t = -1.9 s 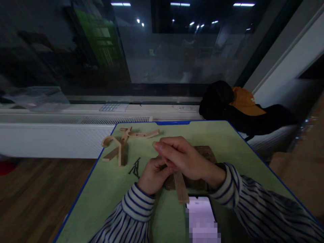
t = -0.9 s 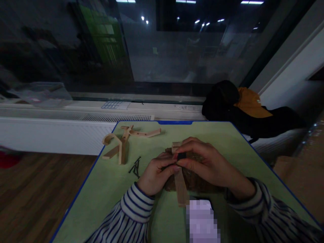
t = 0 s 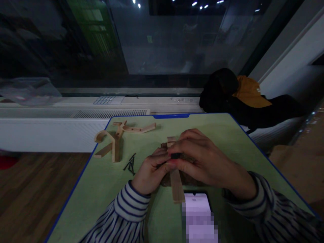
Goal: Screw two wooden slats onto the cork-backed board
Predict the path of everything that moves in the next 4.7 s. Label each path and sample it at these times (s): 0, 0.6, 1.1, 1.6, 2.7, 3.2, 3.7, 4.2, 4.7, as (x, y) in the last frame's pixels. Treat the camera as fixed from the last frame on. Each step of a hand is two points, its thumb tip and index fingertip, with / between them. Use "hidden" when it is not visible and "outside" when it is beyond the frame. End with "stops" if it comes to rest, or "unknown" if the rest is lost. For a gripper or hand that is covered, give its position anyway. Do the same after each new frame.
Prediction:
small black-handled screwdriver: (176, 156) hidden hidden (171, 155) (177, 158) (176, 160) (176, 164) (178, 166) (179, 167)
left hand: (177, 163)/(181, 166) (177, 164)/(176, 158) (174, 162)/(177, 162) (175, 162)/(175, 159) (179, 209)/(176, 153) (183, 210)/(175, 152) (181, 212)/(171, 150) (184, 212)/(170, 148) (184, 213)/(170, 148)
right hand: (171, 165)/(169, 157) (172, 162)/(157, 153) (165, 165)/(162, 164) (167, 163)/(158, 150) (177, 166)/(167, 157) (189, 176)/(172, 154) (191, 178)/(173, 162) (183, 179)/(177, 170) (190, 183)/(178, 169)

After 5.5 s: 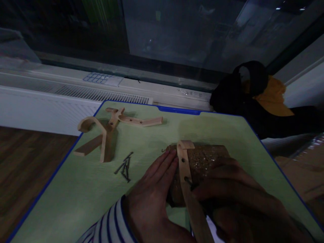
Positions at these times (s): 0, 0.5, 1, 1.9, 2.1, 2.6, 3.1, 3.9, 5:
small black-handled screwdriver: (207, 204) (205, 193) (213, 187) (203, 188) (198, 188) (201, 177) (201, 186) (197, 178) (201, 180)
left hand: outside/(179, 157) outside/(182, 154) outside/(184, 157) (195, 187)/(194, 176) (194, 182)/(189, 181) (193, 179)/(192, 171) (191, 182)/(195, 179) (188, 178)/(191, 179) (186, 176)/(186, 174)
right hand: (213, 217)/(200, 195) (217, 204)/(202, 192) (207, 201)/(217, 184) (199, 202)/(189, 182) (199, 205)/(183, 179) (197, 188)/(188, 165) (192, 200)/(185, 178) (188, 190)/(183, 173) (201, 200)/(186, 177)

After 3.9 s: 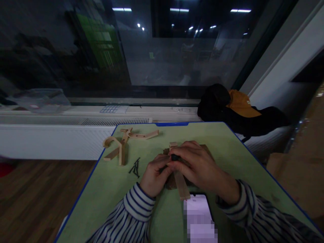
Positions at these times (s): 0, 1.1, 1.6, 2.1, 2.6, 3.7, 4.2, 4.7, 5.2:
left hand: (176, 165)/(179, 167) (176, 165)/(176, 164) (176, 166)/(179, 167) (173, 165)/(174, 166) (172, 167)/(173, 166) (173, 166)/(174, 163) (170, 167)/(174, 169) (171, 167)/(170, 165) (172, 167)/(173, 169)
right hand: (170, 164)/(168, 157) (175, 166)/(170, 159) (177, 163)/(173, 159) (178, 162)/(165, 155) (173, 160)/(168, 160) (177, 162)/(167, 154) (173, 162)/(165, 160) (174, 162)/(162, 155) (171, 163)/(168, 159)

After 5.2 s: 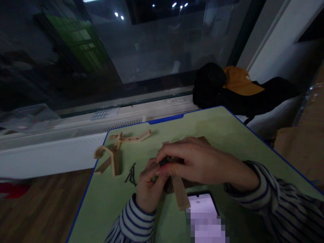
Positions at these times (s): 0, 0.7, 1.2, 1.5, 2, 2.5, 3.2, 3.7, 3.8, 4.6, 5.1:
small black-handled screwdriver: (165, 161) (166, 161) (164, 163) (166, 163) (166, 164) (164, 161) (165, 162) (163, 169) (165, 169) (168, 162) (163, 164)
left hand: (168, 170)/(171, 171) (168, 170)/(173, 175) (169, 170)/(170, 167) (168, 171)/(173, 170) (170, 171)/(169, 166) (167, 170)/(172, 171) (168, 171)/(173, 173) (170, 175)/(172, 169) (170, 177)/(171, 169) (170, 172)/(173, 168) (170, 171)/(172, 171)
right hand: (160, 172)/(158, 166) (162, 170)/(159, 166) (162, 172)/(154, 164) (164, 172)/(157, 170) (161, 175)/(158, 168) (161, 169)/(157, 167) (159, 171)/(164, 168) (166, 173)/(155, 176) (167, 174)/(158, 181) (166, 171)/(160, 168) (167, 168)/(159, 172)

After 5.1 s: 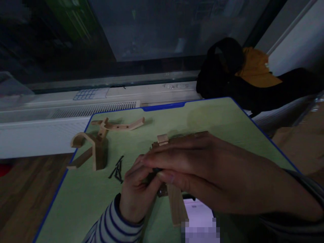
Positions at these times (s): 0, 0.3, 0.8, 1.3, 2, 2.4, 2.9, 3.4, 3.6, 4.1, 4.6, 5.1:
small black-handled screwdriver: (157, 171) (164, 168) (156, 172) (163, 164) (165, 165) (170, 172) (167, 173) (164, 174) (166, 177) (171, 185) (166, 172) (168, 171)
left hand: (165, 171)/(167, 172) (165, 171)/(169, 172) (161, 171)/(161, 171) (163, 171)/(166, 168) (166, 170)/(171, 179) (169, 196)/(165, 160) (179, 219)/(170, 159) (181, 234)/(171, 159) (179, 230)/(170, 157) (180, 227)/(172, 161) (173, 179)/(167, 164) (174, 171)/(168, 167)
right hand: (163, 180)/(151, 182) (162, 184)/(154, 172) (158, 182)/(142, 178) (156, 182)/(153, 168) (158, 182)/(155, 172) (178, 182)/(163, 168) unknown

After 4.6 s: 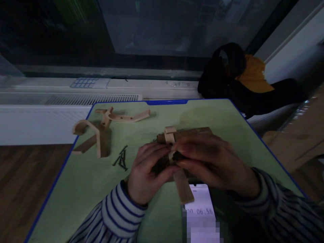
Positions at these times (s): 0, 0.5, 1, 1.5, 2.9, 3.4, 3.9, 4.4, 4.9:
left hand: (179, 167)/(173, 153) (181, 159)/(175, 155) (181, 159)/(176, 154) (176, 159)/(183, 154) (175, 160)/(174, 153) (176, 159)/(174, 154) (175, 160)/(173, 154) (174, 161)/(175, 154) (175, 161)/(177, 155)
right hand: (184, 164)/(179, 155) (190, 167)/(172, 160) (183, 166)/(177, 150) (183, 159)/(179, 148) (184, 166)/(164, 147) (181, 165)/(168, 153) (179, 167)/(171, 155) (177, 165)/(170, 155) (179, 166)/(165, 157)

